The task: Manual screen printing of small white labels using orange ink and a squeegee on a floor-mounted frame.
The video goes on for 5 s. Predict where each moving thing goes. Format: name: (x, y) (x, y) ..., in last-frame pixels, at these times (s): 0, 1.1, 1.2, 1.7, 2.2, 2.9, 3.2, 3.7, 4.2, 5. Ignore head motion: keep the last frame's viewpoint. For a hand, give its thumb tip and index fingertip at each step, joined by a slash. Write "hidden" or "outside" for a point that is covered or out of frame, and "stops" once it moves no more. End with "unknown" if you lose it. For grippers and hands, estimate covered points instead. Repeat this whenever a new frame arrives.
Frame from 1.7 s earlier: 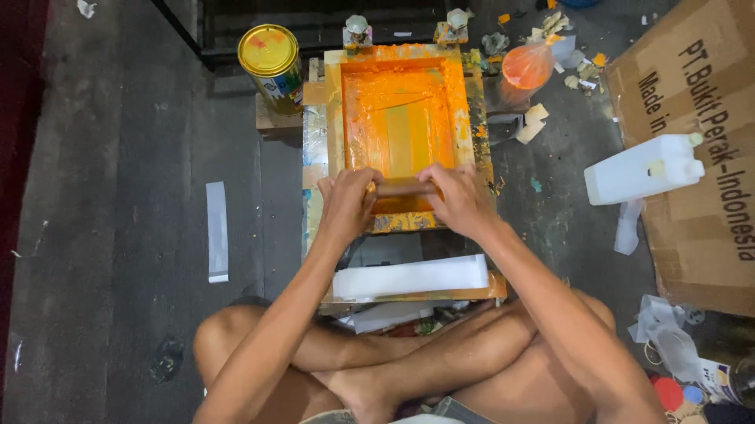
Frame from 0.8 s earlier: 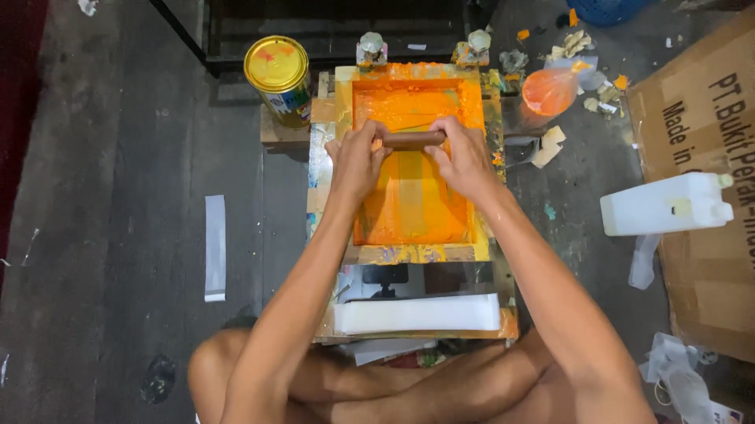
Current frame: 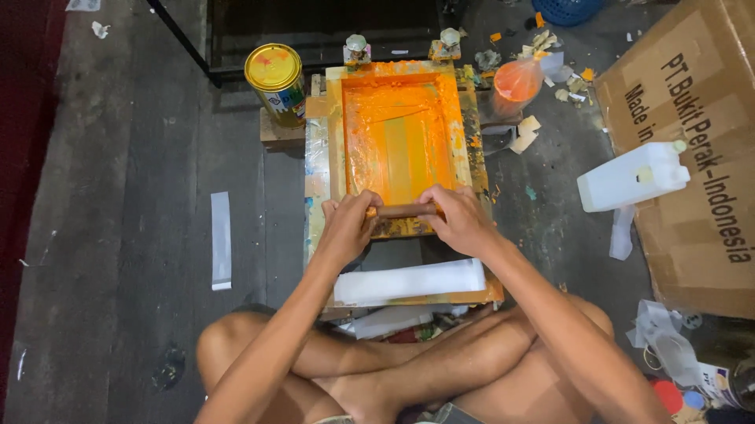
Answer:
brown wooden squeegee: (405, 212) (401, 153) (400, 168) (401, 200) (398, 127) (399, 188) (400, 206) (466, 166) (463, 171) (484, 107)
wooden printing screen with orange ink: (396, 146) (396, 146) (396, 146) (396, 146) (396, 146) (396, 146) (396, 146) (396, 146) (397, 141) (403, 112)
left hand: (376, 219)/(380, 207) (369, 156)/(376, 141) (369, 173)/(376, 158) (367, 211)/(371, 190) (373, 135)/(369, 117) (371, 196)/(377, 182) (370, 218)/(377, 206) (384, 221)/(343, 174) (387, 219)/(341, 169) (351, 174)/(295, 126)
right hand: (427, 214)/(423, 202) (417, 148)/(416, 140) (418, 163)/(415, 156) (420, 208)/(419, 186) (411, 135)/(412, 105) (422, 185)/(417, 181) (422, 213)/(417, 199) (461, 181)/(480, 192) (458, 183)/(471, 192) (414, 250)/(413, 245)

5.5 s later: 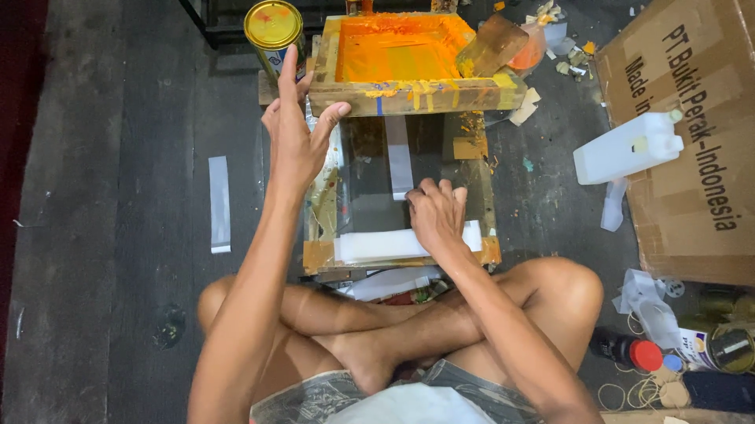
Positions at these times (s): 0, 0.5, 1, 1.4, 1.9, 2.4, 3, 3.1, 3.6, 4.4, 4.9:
brown wooden squeegee: (493, 46) (481, 100) (462, 128) (450, 147) stops
wooden printing screen with orange ink: (407, 59) (405, 88) (385, 111) stops
white label strip: (399, 157) (412, 193) (363, 159) (200, 187) (194, 209) (217, 200) (219, 202) (220, 203) (210, 210) stops
white label strip: hidden hidden hidden hidden hidden hidden hidden hidden hidden (399, 242) (451, 228)
left hand: (350, 108)/(292, 51) (360, 168)/(312, 100) (322, 186)/(299, 154) (216, 197)/(226, 204) (192, 225)/(197, 222) (210, 226)/(210, 222) (217, 221)/(213, 215) (217, 220)/(215, 215) (211, 204)/(209, 198) (374, 245)/(375, 233) (403, 224)/(408, 222)
right hand: (416, 202)/(412, 196) (482, 188)/(468, 187) (433, 128)/(421, 130) (239, 224)/(226, 222) (208, 202)/(213, 199) (231, 210)/(232, 206) (231, 213)/(236, 209) (230, 214)/(234, 211) (233, 191)/(234, 189) (416, 250)/(418, 230) (495, 227)/(496, 205)

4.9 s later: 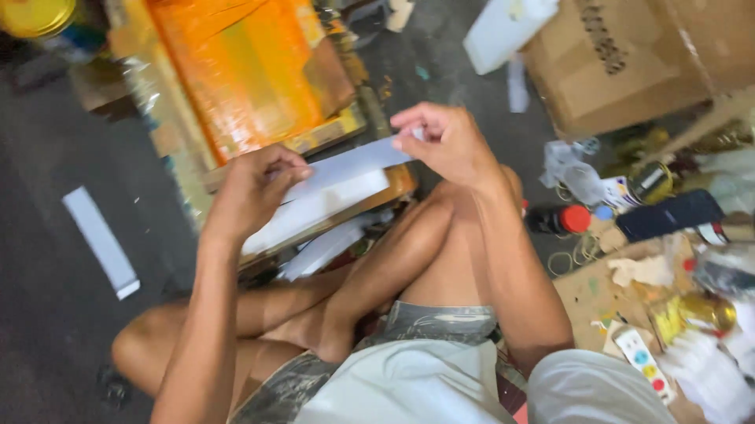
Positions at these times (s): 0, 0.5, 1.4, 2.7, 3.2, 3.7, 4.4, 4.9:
brown wooden squeegee: (329, 77) (329, 77) (329, 77) outside outside outside (318, 80) (327, 79)
wooden printing screen with orange ink: (250, 68) (250, 68) (250, 68) (224, 3) outside (227, 19) (236, 60) (236, 60)
white label strip: (352, 164) (366, 170) (331, 159) (274, 130) (264, 115) (267, 129) hidden hidden
left hand: (303, 176)/(308, 172) (325, 191)/(321, 173) (240, 167)/(231, 151) (138, 114)/(95, 74) (128, 104)/(86, 67) (149, 134)/(110, 93) (220, 192)/(202, 164) (215, 152)/(187, 133)
right hand: (403, 147)/(396, 124) (408, 141)/(404, 124) (397, 132)/(386, 116) (317, 177)/(305, 166) (302, 165)/(288, 149) (310, 186)/(292, 182) (317, 192)/(299, 189) (333, 99)/(360, 79)

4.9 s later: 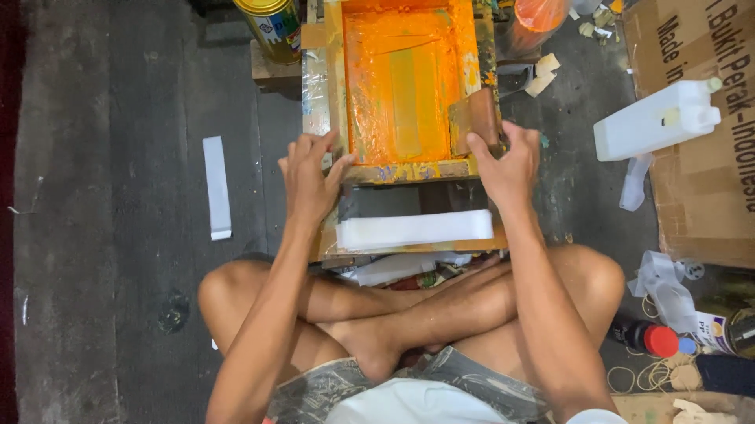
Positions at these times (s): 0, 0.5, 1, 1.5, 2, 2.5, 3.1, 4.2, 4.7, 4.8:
brown wooden squeegee: (474, 121) (398, 89) (395, 76) (408, 153) (399, 79) (398, 79) (401, 151) (398, 108) (404, 143) (403, 125)
left hand: (355, 156)/(338, 133) (378, 106)/(377, 75) (368, 84)/(378, 68) (376, 158)/(384, 149) (373, 108)/(363, 58) (371, 89)/(379, 77) (372, 163)/(375, 136) (366, 117)/(373, 107) (371, 157)/(375, 130) (373, 141)/(373, 112)
right hand: (471, 140)/(501, 128) (412, 100)/(404, 80) (411, 84)/(401, 68) (425, 162)/(418, 134) (422, 100)/(425, 41) (412, 77)/(408, 70) (422, 161)/(420, 122) (421, 105)/(407, 99) (419, 153)/(420, 118) (418, 137)/(421, 101)

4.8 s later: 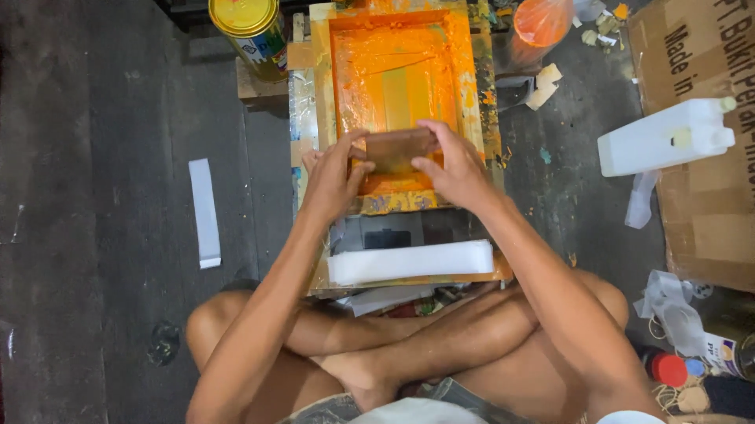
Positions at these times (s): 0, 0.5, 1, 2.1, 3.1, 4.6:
brown wooden squeegee: (399, 150) (393, 74) (397, 154) (393, 84) (398, 139) (397, 157)
left hand: (367, 165)/(366, 134) (365, 84)/(361, 71) (366, 163)/(370, 146) (364, 92)/(370, 79) (370, 155)/(368, 136) (370, 171)/(366, 154)
right hand: (415, 161)/(418, 123) (414, 79)/(416, 61) (420, 160)/(414, 144) (411, 87)/(410, 74) (415, 154)/(413, 114) (420, 169)/(414, 134)

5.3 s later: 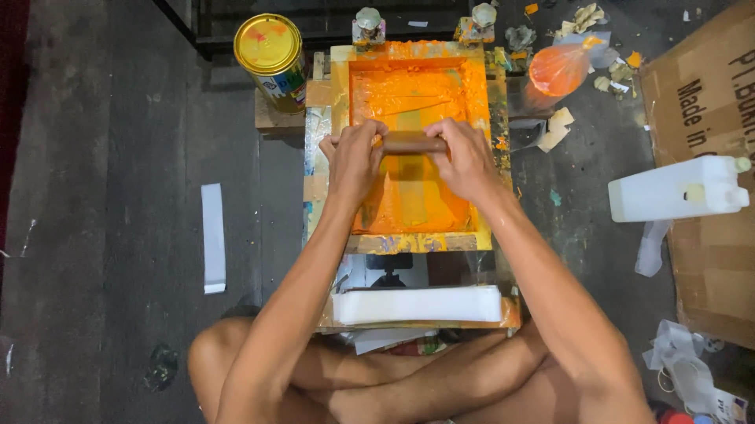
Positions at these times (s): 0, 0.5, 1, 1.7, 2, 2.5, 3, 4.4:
brown wooden squeegee: (413, 144) (416, 225) (414, 149) (412, 176) (415, 224) (413, 143) (412, 147) (411, 134)
left hand: (381, 147)/(385, 134) (380, 227)/(386, 215) (388, 165)/(385, 148) (379, 181)/(384, 166) (379, 226)/(385, 214) (386, 157)/(385, 139) (381, 151)/(386, 139) (381, 140)/(386, 127)
right hand: (433, 149)/(428, 135) (435, 231)/(432, 218) (433, 159)/(436, 117) (438, 180)/(427, 172) (437, 232)/(435, 220) (432, 159)/(435, 112) (441, 150)/(429, 139) (433, 140)/(432, 127)

